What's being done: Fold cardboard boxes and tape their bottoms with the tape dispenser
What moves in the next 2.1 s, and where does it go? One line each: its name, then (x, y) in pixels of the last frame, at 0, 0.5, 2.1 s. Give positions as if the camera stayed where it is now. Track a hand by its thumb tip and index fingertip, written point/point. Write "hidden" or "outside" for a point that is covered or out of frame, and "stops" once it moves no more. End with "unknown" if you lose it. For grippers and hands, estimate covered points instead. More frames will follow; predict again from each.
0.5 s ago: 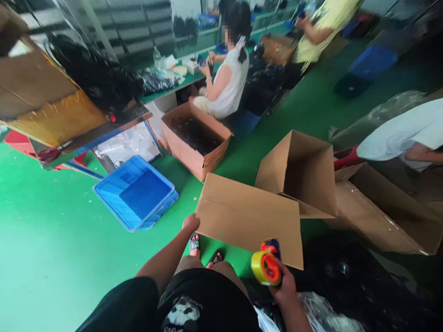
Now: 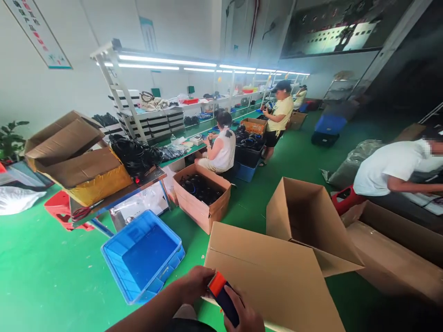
orange and blue tape dispenser: (224, 295) (199, 251) (201, 275)
left hand: (217, 273)/(218, 282) (203, 240)/(198, 242) (216, 218)/(215, 220)
right hand: (228, 315)/(223, 285) (197, 268)/(201, 250) (194, 288)/(204, 280)

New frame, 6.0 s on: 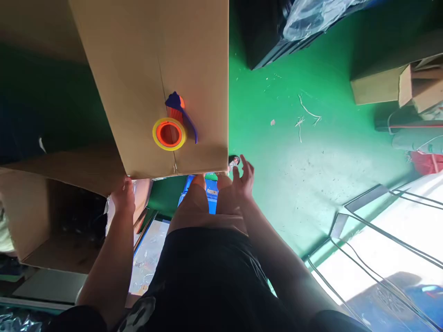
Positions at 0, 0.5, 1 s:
right hand: (237, 165)/(241, 151) (226, 176)/(229, 164) (228, 172)/(228, 174)

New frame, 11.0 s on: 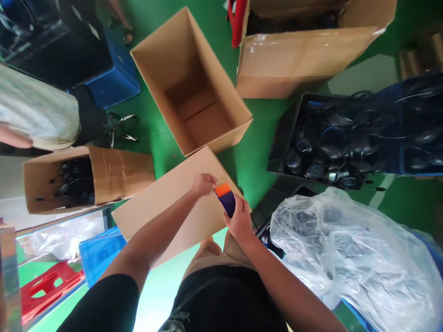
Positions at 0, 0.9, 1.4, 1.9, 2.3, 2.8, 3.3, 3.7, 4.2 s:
closed brown cardboard box: (176, 210) (176, 210) (176, 210) (176, 210) (176, 210) (176, 210) (176, 210) (176, 210) (186, 215)
orange and blue tape dispenser: (225, 197) (230, 203) (239, 203) (232, 205) (229, 197) (232, 195) (232, 195) (231, 195) (240, 222)
left hand: (212, 181)/(215, 183) (203, 165)/(204, 163) (204, 162)/(206, 163) (206, 164)/(207, 165) (214, 156)/(214, 159) (215, 156)/(215, 159) (215, 161)/(214, 160) (215, 163)/(215, 169) (213, 161)/(213, 165)
right hand: (227, 213)/(234, 195) (229, 217)/(239, 203) (238, 210)/(243, 204) (230, 217)/(238, 209) (226, 209)/(238, 198) (228, 205)/(240, 195) (228, 205)/(240, 195) (228, 206)/(239, 196) (240, 236)/(249, 223)

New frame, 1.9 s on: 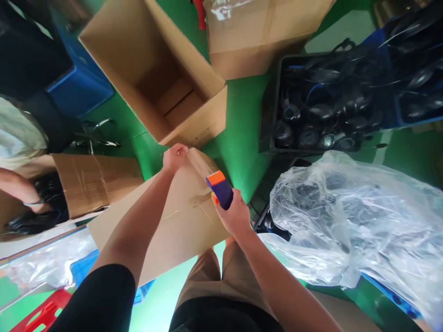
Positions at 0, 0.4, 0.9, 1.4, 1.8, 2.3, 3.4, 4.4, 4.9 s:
closed brown cardboard box: (170, 219) (170, 219) (170, 219) (170, 219) (170, 219) (172, 212) (184, 203) stops
orange and blue tape dispenser: (219, 189) (213, 180) (215, 177) (216, 178) (216, 178) (232, 208) (258, 235) (261, 239) (268, 240)
left hand: (185, 149)/(187, 151) (194, 140)/(195, 144) (195, 140)/(196, 144) (196, 146)/(196, 146) (195, 148)/(198, 155) (194, 146)/(195, 152) (190, 142)/(188, 148) (190, 140)/(188, 150) (189, 141)/(188, 146)
right hand: (219, 203)/(228, 193) (212, 195)/(225, 180) (214, 190)/(227, 176) (215, 190)/(227, 177) (215, 191)/(227, 178) (235, 224)/(244, 207) (260, 250)/(265, 233) (264, 256)/(269, 239) (264, 252)/(271, 244)

